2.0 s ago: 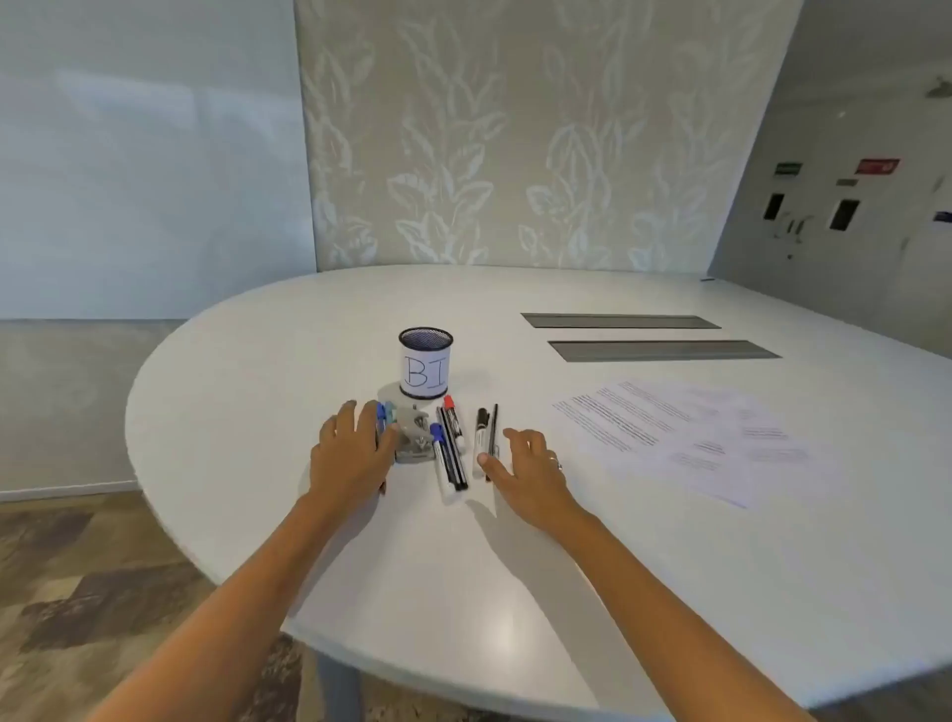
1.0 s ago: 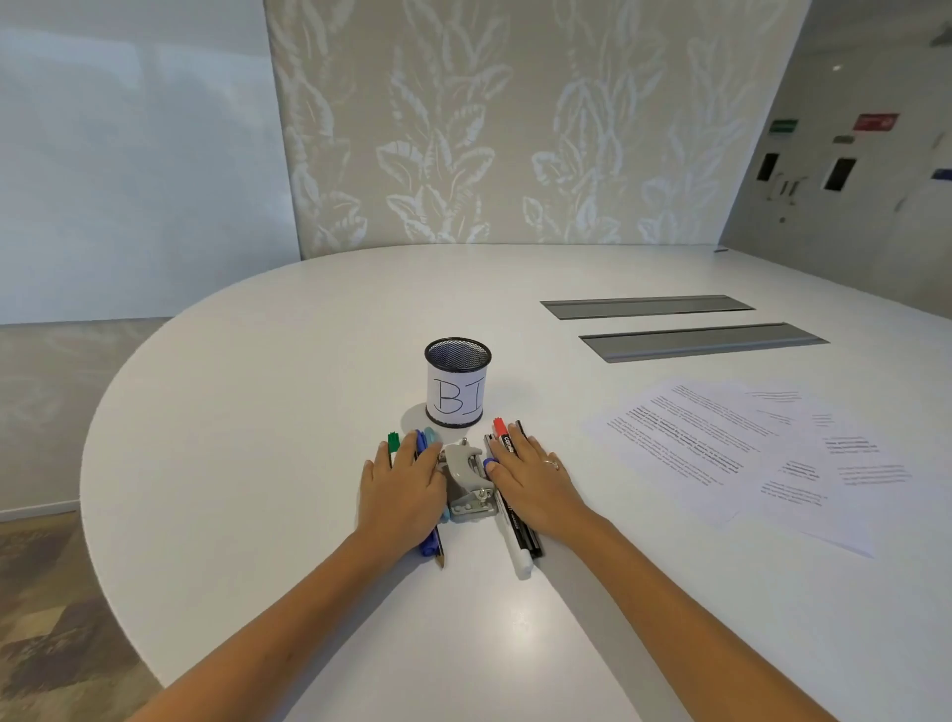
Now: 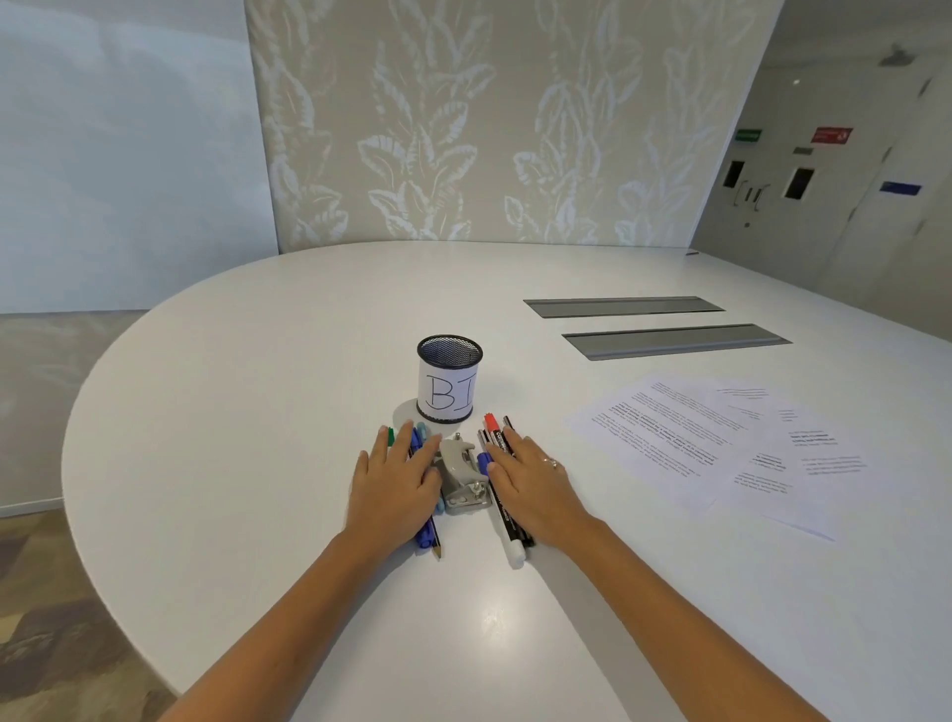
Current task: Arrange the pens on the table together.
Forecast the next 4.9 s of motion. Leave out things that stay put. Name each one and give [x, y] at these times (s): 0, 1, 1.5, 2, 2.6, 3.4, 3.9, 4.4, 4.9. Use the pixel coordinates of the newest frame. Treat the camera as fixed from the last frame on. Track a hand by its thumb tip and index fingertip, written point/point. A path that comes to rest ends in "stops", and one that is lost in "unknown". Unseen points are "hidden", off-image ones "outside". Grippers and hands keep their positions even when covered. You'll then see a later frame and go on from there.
bunch of blue and green pens: [416, 485] [409, 490] [379, 499] [362, 513] [352, 513] [375, 519] [375, 510] [376, 510] [365, 511]
bunch of red, blue and black pens: [506, 491] [544, 539] [541, 587] [509, 665] [425, 585] [425, 521] [433, 518] [440, 515] [422, 516]
grey metal stapler: [461, 475] [461, 475] [461, 475] [461, 475] [461, 475] [471, 445] stops
left hand: [429, 463]/[433, 429] [437, 488]/[426, 458] [394, 497]/[392, 464] [374, 514]/[374, 476] [369, 507]/[367, 463] [403, 500]/[396, 454] [421, 501]/[420, 461] [417, 507]/[420, 469] [387, 498]/[392, 462]
right hand: [494, 460]/[488, 437] [523, 516]/[524, 460] [516, 568]/[516, 503] [474, 663]/[470, 573] [391, 572]/[382, 505] [423, 466]/[417, 448] [468, 496]/[459, 479] [516, 513]/[536, 477] [444, 528]/[454, 487]

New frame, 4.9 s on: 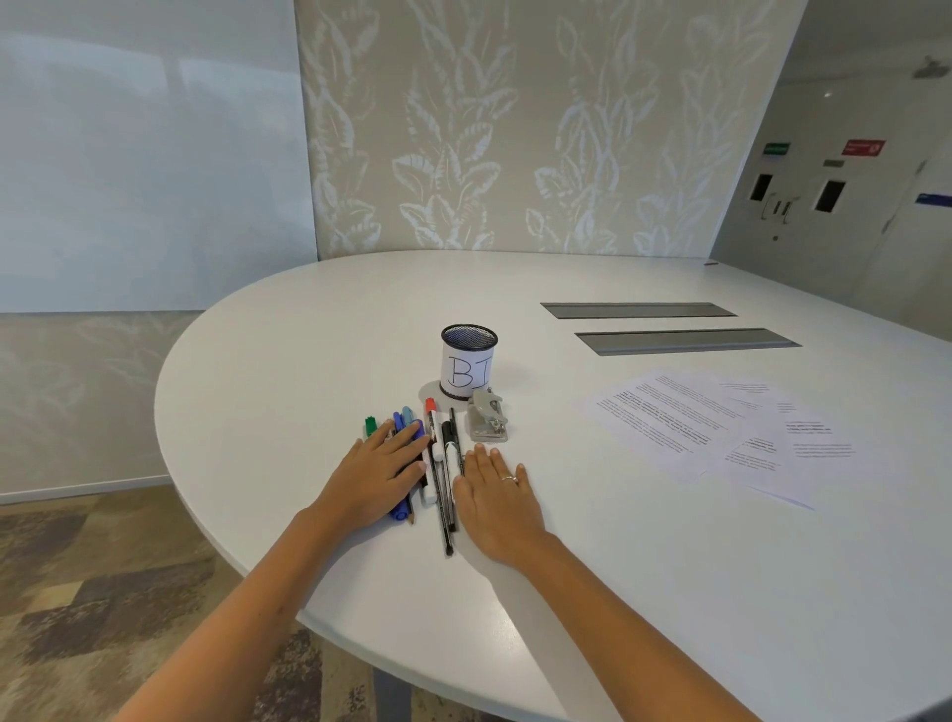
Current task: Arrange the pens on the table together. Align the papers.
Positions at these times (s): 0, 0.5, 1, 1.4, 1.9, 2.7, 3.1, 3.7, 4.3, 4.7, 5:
bunch of blue and green pens: [396, 467] [400, 470] [384, 437] stops
grey metal stapler: [486, 417] [486, 417] [495, 415] [531, 420] [563, 422] stops
printed white paper sheets: [721, 429] [721, 429] [721, 429] [721, 429] [721, 429] [723, 427] [701, 428] stops
left hand: [415, 453]/[419, 426] [406, 442]/[409, 416] [477, 403]/[471, 396] [523, 403]/[517, 408] [552, 405]/[541, 406] [635, 407]/[612, 404] [633, 402]/[601, 393] [631, 404]/[627, 401] [634, 403]/[632, 411] stops
right hand: [461, 478]/[471, 448] [474, 463]/[490, 454] [540, 457]/[539, 447] [597, 458]/[585, 442] [614, 466]/[608, 458] [702, 421]/[717, 419] [707, 424]/[710, 414] [725, 411]/[719, 404] [758, 411]/[780, 424] [742, 422]/[766, 419] [742, 422]/[767, 419]

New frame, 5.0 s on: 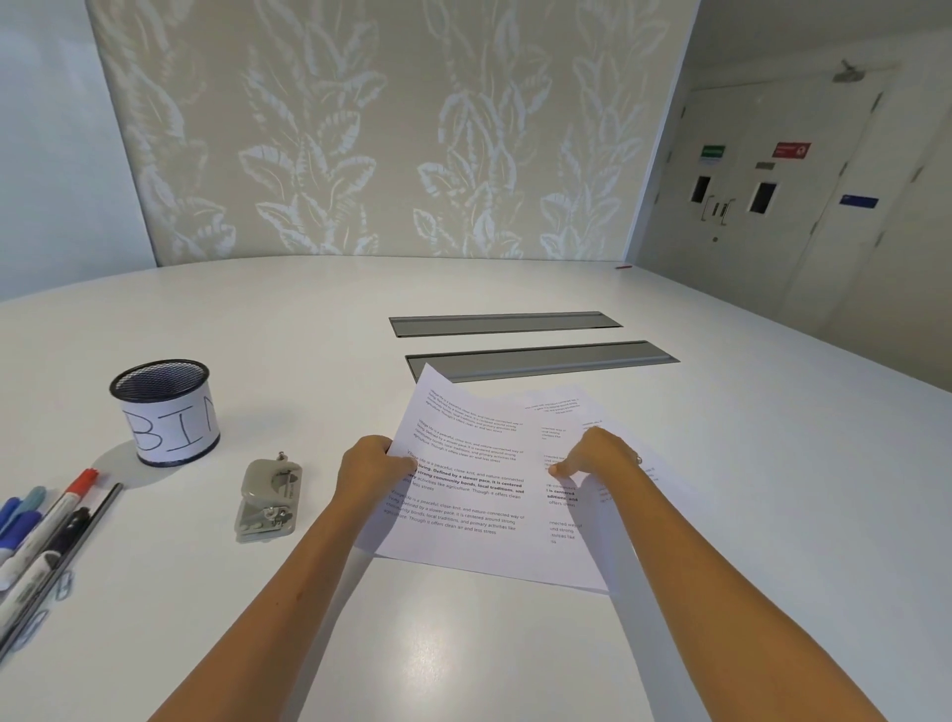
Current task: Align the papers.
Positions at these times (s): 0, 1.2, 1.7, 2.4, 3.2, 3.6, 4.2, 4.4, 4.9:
printed white paper sheets: [498, 479] [487, 473] [484, 497] [479, 502] [478, 503] [471, 509] [471, 480] [470, 492] [469, 493]
left hand: [409, 463]/[404, 470] [407, 462]/[403, 466] [432, 479]/[402, 439] [428, 482]/[402, 445] [427, 483]/[402, 447] [414, 466]/[399, 458] [414, 450]/[414, 449] [403, 455]/[403, 457] [401, 456]/[400, 456]
right hand: [551, 474]/[588, 466] [557, 471]/[572, 463] [544, 482]/[556, 489] [536, 447]/[546, 404] [533, 436]/[550, 409] [510, 452]/[529, 445] [531, 426]/[536, 415] [555, 434]/[577, 427] [555, 448]/[587, 438]

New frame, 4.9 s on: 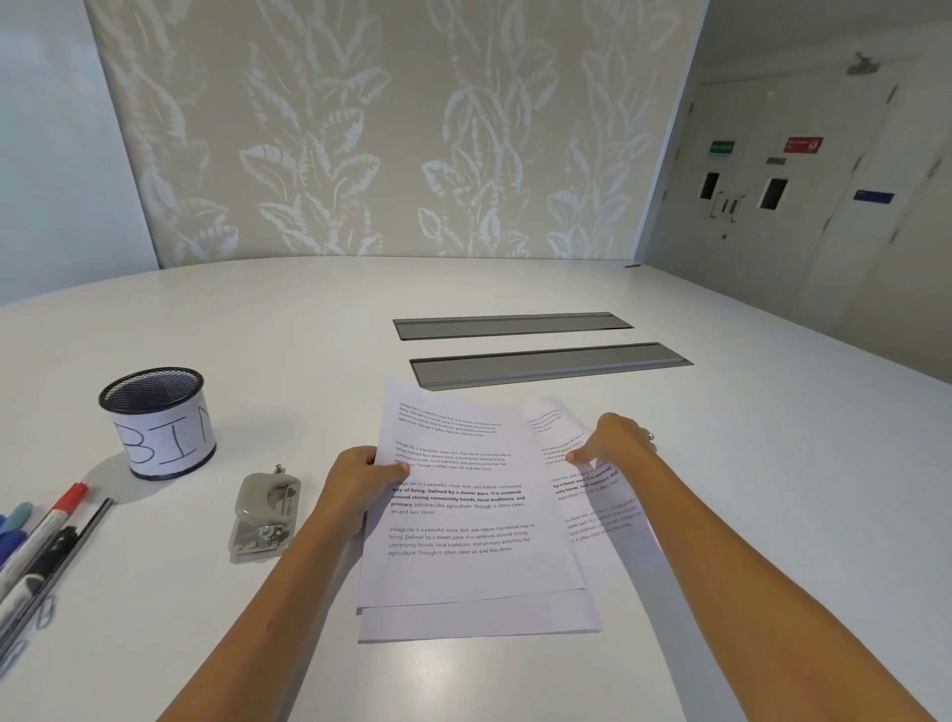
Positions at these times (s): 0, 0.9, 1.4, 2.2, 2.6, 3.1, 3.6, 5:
printed white paper sheets: [476, 506] [466, 488] [478, 481] [490, 373] [486, 357] [489, 369] [506, 367] [503, 426]
left hand: [404, 469]/[403, 468] [401, 450]/[402, 441] [424, 444]/[412, 436] [424, 362]/[438, 351] [422, 346]/[434, 338] [425, 368]/[437, 362] [415, 321]/[360, 260] [416, 395]/[424, 390]
right hand: [566, 458]/[600, 448] [550, 442]/[536, 459] [533, 455]/[530, 436] [546, 393]/[546, 381] [546, 382]/[543, 373] [537, 394]/[534, 388] [547, 400]/[552, 394] [594, 433]/[587, 421]

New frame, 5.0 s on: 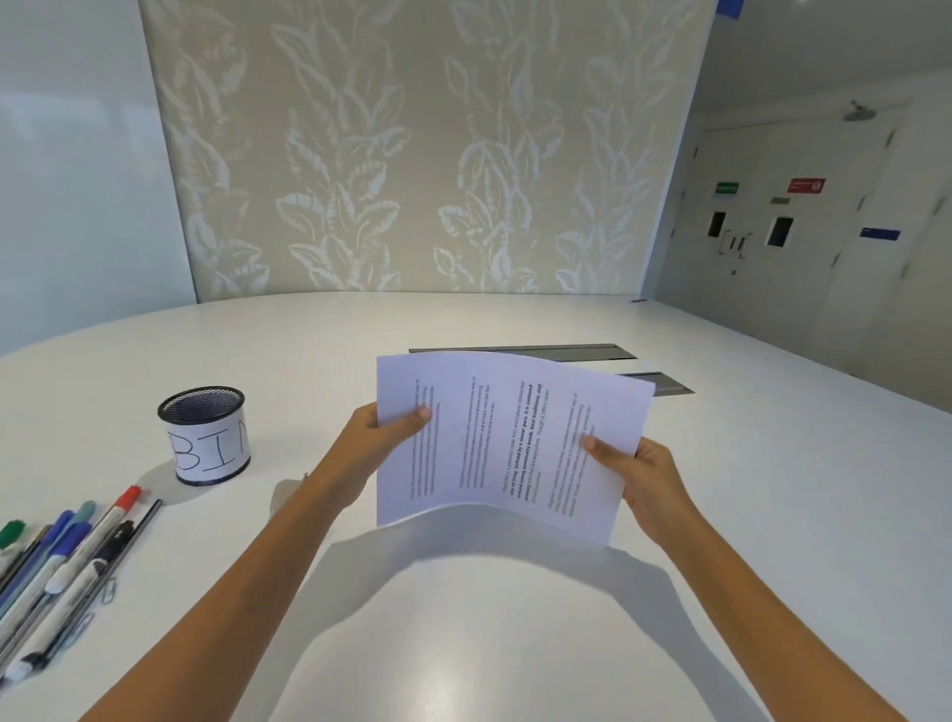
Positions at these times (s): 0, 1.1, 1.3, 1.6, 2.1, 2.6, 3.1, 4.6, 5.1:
printed white paper sheets: [506, 438] [515, 388] [504, 373] [501, 367] [504, 342] [494, 400] [494, 401] [501, 388] [504, 430]
left hand: [429, 408]/[436, 405] [455, 351]/[426, 269] [486, 360]/[493, 316] [466, 353]/[473, 355] [448, 340]/[460, 337] [448, 392]/[455, 388] [449, 395]/[448, 380] [420, 374]/[433, 370] [435, 412]/[441, 400]
right hand: [586, 444]/[581, 436] [589, 391]/[589, 380] [584, 361]/[584, 354] [611, 322]/[617, 301] [538, 350]/[536, 333] [522, 406]/[524, 391] [516, 425]/[521, 408] [590, 389]/[587, 377] [572, 433]/[579, 420]

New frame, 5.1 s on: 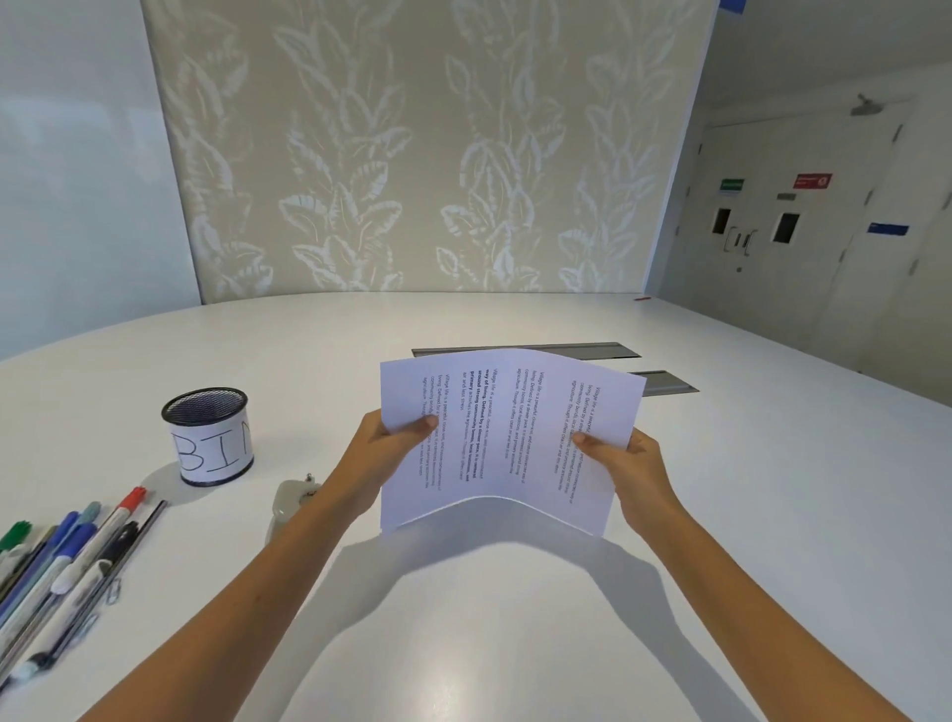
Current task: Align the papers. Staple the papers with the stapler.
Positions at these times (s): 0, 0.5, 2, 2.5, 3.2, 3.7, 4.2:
grey metal stapler: [293, 503] [293, 503] [293, 503] [271, 526] [250, 535] [286, 526] [292, 523]
printed white paper sheets: [506, 430] [509, 432] [557, 432] [492, 521] [448, 530] [449, 531] [432, 522]
left hand: [437, 412]/[443, 401] [442, 430]/[447, 416] [421, 445]/[424, 429] [296, 483]/[273, 486] [298, 504]/[299, 522] [299, 499]/[302, 521] [306, 498]/[303, 521]
right hand: [575, 433]/[582, 419] [572, 456]/[580, 440] [610, 457]/[608, 449] [539, 499]/[537, 490] [492, 503]/[484, 496] [492, 502]/[485, 497] [476, 495]/[467, 491]

